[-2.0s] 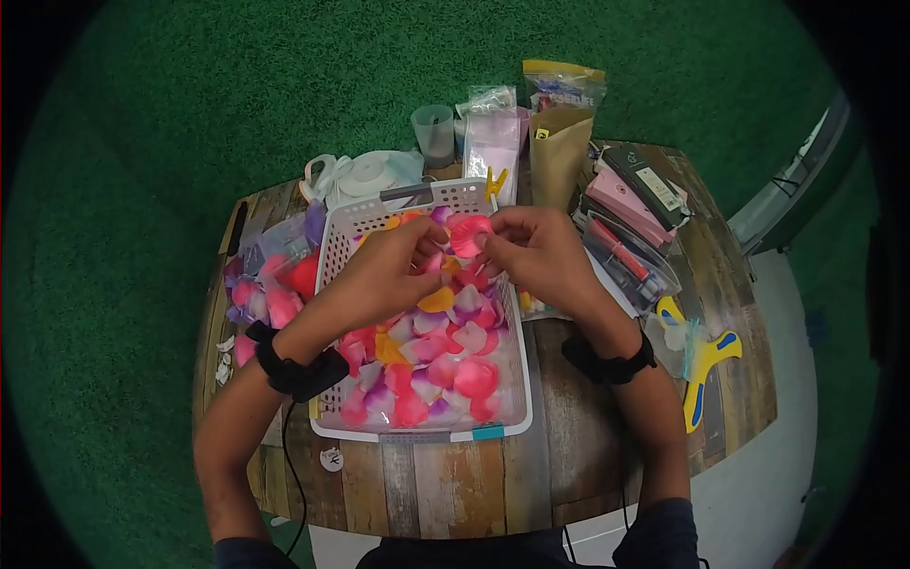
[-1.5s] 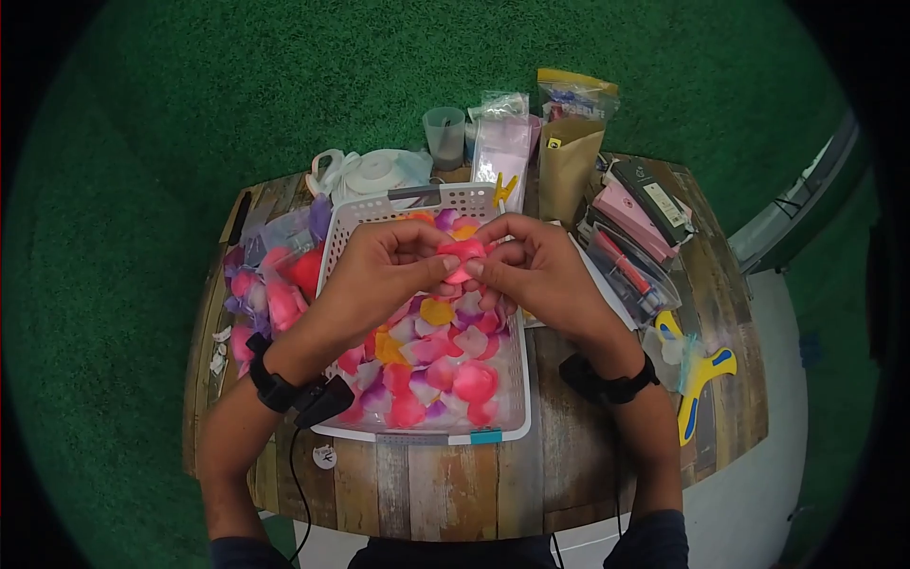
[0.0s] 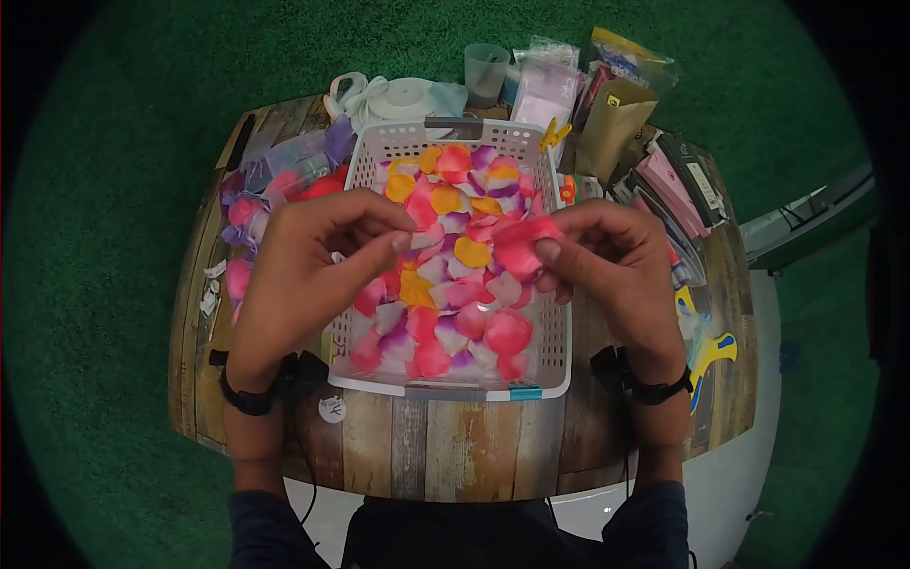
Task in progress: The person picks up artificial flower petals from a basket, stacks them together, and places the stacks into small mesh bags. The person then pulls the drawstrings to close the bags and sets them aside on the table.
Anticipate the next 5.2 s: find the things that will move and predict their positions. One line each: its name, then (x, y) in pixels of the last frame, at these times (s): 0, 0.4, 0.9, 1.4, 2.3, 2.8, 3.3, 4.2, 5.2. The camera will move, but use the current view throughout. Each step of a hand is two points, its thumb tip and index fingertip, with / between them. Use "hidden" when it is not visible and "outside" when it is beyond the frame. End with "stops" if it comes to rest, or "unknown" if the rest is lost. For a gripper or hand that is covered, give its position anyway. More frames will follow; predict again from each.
stack of pink petals: (523, 246) (543, 244) (574, 217) (572, 212) (579, 207) (536, 276) (542, 293) (565, 258) (552, 243)
left hand: (404, 243)/(406, 232) (469, 289)/(475, 275) (486, 248)/(479, 243) (563, 223)/(543, 224) (455, 292)/(445, 276) (502, 245)/(485, 238) (520, 271)/(534, 241) (528, 260)/(563, 234) (534, 231)/(534, 227)
right hand: (545, 249)/(540, 231) (569, 244)/(561, 232) (589, 226)/(582, 219) (582, 230)/(570, 232) (599, 214)/(592, 209) (567, 274)/(558, 263) (565, 300)/(560, 268) (588, 266)/(592, 214) (584, 264)/(584, 240)

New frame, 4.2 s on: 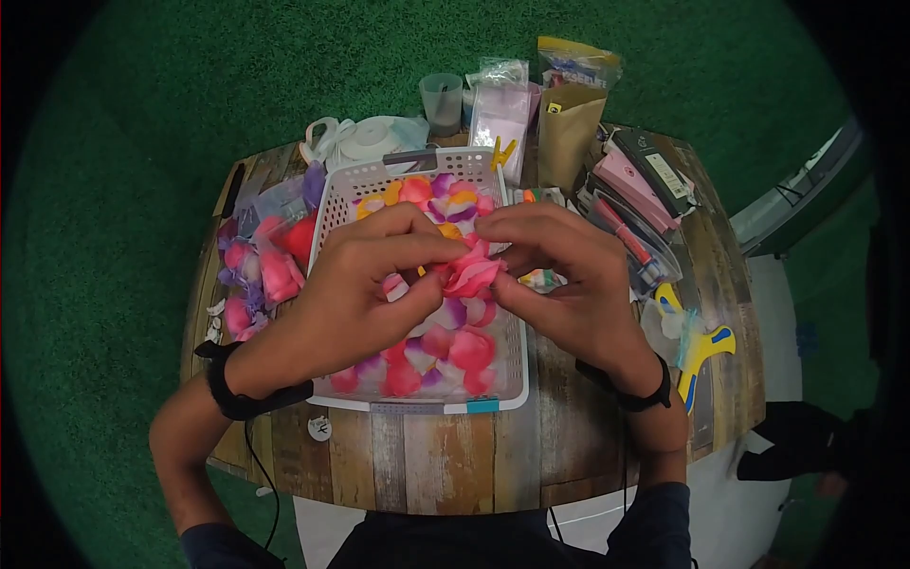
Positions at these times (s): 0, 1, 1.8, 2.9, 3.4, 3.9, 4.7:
stack of pink petals: (471, 272) (469, 259) (463, 297) (488, 258) (496, 254) (507, 258) (504, 281)
left hand: (436, 278)/(466, 249) (446, 250)/(453, 247) (450, 302)/(460, 276) (467, 254)/(474, 224) (467, 238)/(474, 224) (478, 249)/(478, 226) (477, 275)/(499, 252)
right hand: (502, 275)/(487, 226) (506, 274)/(499, 252) (500, 304)/(492, 280) (501, 262)/(496, 249) (508, 267)/(500, 246) (520, 276)/(514, 248) (512, 279)/(500, 235)

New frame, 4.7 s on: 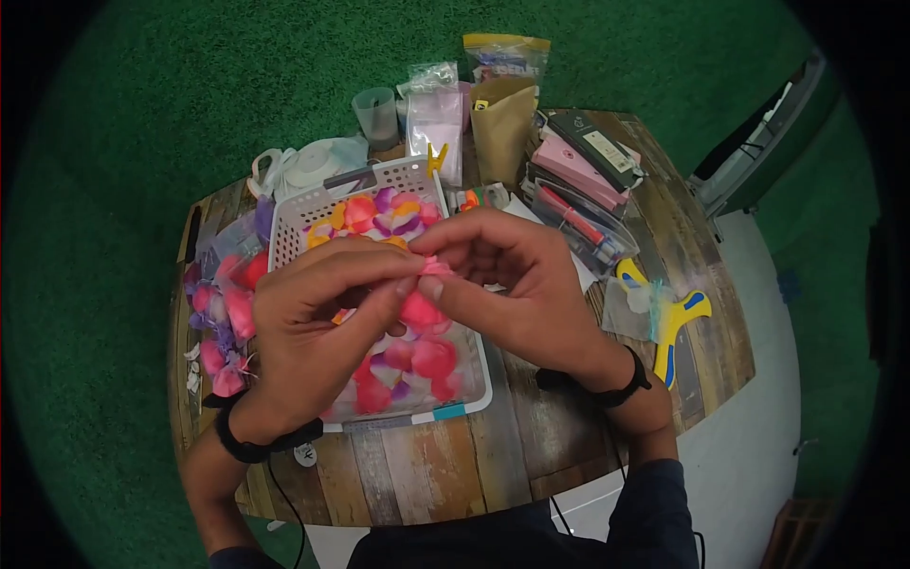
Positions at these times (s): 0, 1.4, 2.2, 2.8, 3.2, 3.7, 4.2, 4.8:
stack of pink petals: (428, 292) (446, 265) (388, 295) (407, 269) (440, 266) (450, 277) (423, 281) (389, 290)
left hand: (400, 290)/(415, 265) (416, 339)/(417, 325) (369, 317)/(375, 273) (388, 256)/(370, 233) (421, 294)/(396, 269) (434, 330)/(402, 280) (400, 321)/(396, 280) (374, 296)/(359, 196)
right hand: (436, 288)/(420, 247) (472, 253)/(473, 239) (411, 280)/(415, 270) (443, 305)/(428, 291) (455, 290)/(447, 268) (453, 302)/(440, 263) (446, 290)/(439, 245) (419, 313)/(417, 275)

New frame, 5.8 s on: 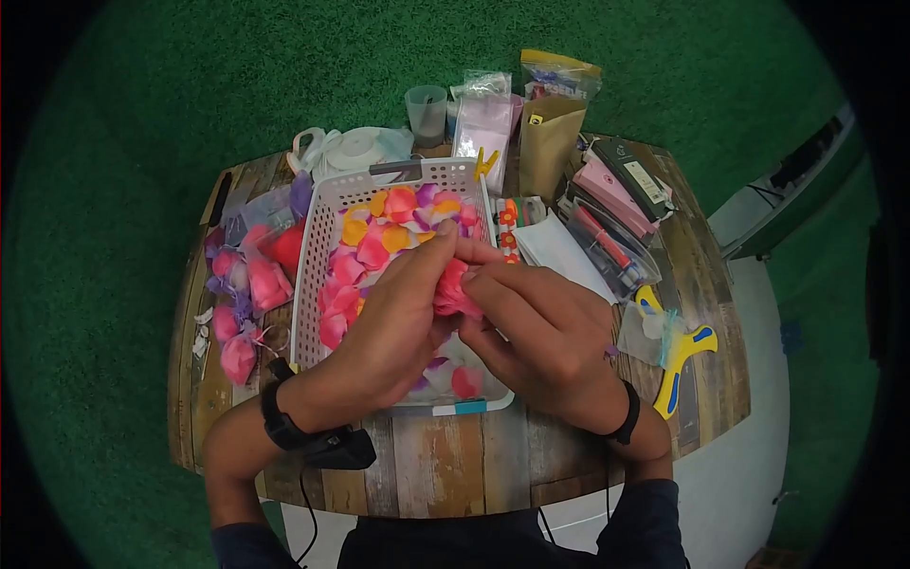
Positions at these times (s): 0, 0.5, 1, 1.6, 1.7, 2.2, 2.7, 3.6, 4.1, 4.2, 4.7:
stack of pink petals: (455, 290) (456, 293) (456, 311) (451, 301) (451, 305) (435, 296) (443, 291) (444, 287) (445, 289) (449, 290) (466, 288)
left hand: (438, 223)/(497, 256) (457, 233)/(471, 262) (468, 248)/(478, 277) (452, 245)/(472, 280) (452, 235)/(472, 262) (428, 240)/(445, 270) (432, 239)/(452, 273) (435, 243)/(451, 273) (430, 238)/(454, 266) (431, 239)/(458, 269) (477, 331)/(470, 261)
right hand: (482, 311)/(480, 285) (467, 311)/(472, 287) (459, 329)/(459, 295) (464, 318)/(457, 285) (462, 316)/(454, 284) (453, 332)/(450, 311) (468, 323)/(455, 295) (474, 323)/(447, 298) (471, 310)/(459, 282) (469, 302)/(459, 270) (480, 287)/(483, 266)

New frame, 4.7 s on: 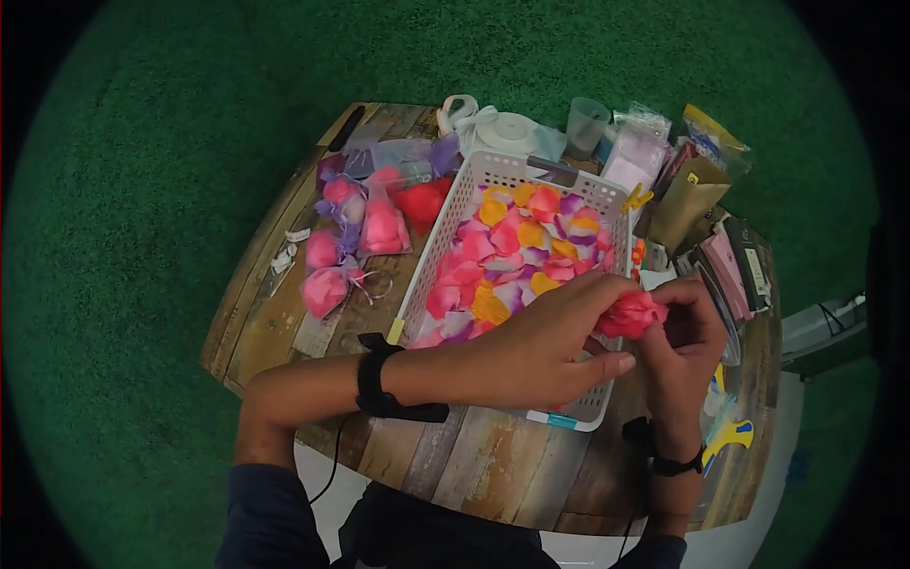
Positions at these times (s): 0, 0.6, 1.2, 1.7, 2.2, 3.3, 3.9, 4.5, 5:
stack of pink petals: (630, 314) (624, 316) (617, 317) (590, 302) (578, 303) (577, 323) (588, 320) (612, 336) (605, 323)
left hand: (629, 357)/(645, 293) (605, 325)/(623, 309) (588, 326)/(596, 301) (575, 304)/(582, 284) (578, 311)/(577, 286) (573, 315)/(582, 306) (573, 323)/(586, 302) (584, 334)/(605, 304) (575, 321)/(594, 301)
right hand: (637, 317)/(649, 300) (633, 326)/(636, 300) (610, 331)/(612, 301) (622, 327)/(626, 307) (604, 336)/(614, 323) (590, 340)/(595, 314) (597, 334)/(601, 286) (615, 353)/(620, 311) (603, 335)/(620, 286)

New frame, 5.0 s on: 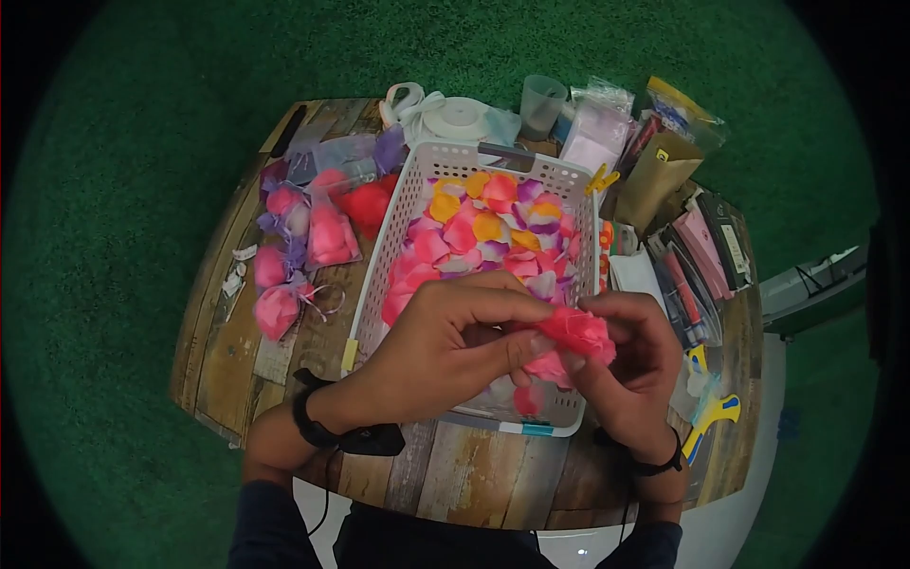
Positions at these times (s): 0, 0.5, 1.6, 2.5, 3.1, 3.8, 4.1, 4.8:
stack of pink petals: (574, 337) (559, 332) (574, 321) (574, 324) (568, 322) (561, 354) (573, 361) (576, 379)
left hand: (540, 340)/(561, 313) (553, 342)/(578, 319) (550, 338)/(567, 292) (559, 356)/(598, 310) (547, 342)/(575, 294) (498, 370)/(546, 335) (532, 372)/(556, 341) (534, 386)/(550, 369)
right hand: (574, 349)/(591, 293) (579, 362)/(568, 341) (602, 337)/(597, 300) (604, 334)/(605, 303) (596, 338)/(591, 302) (548, 381)/(558, 328) (577, 368)/(581, 342) (548, 390)/(546, 361)

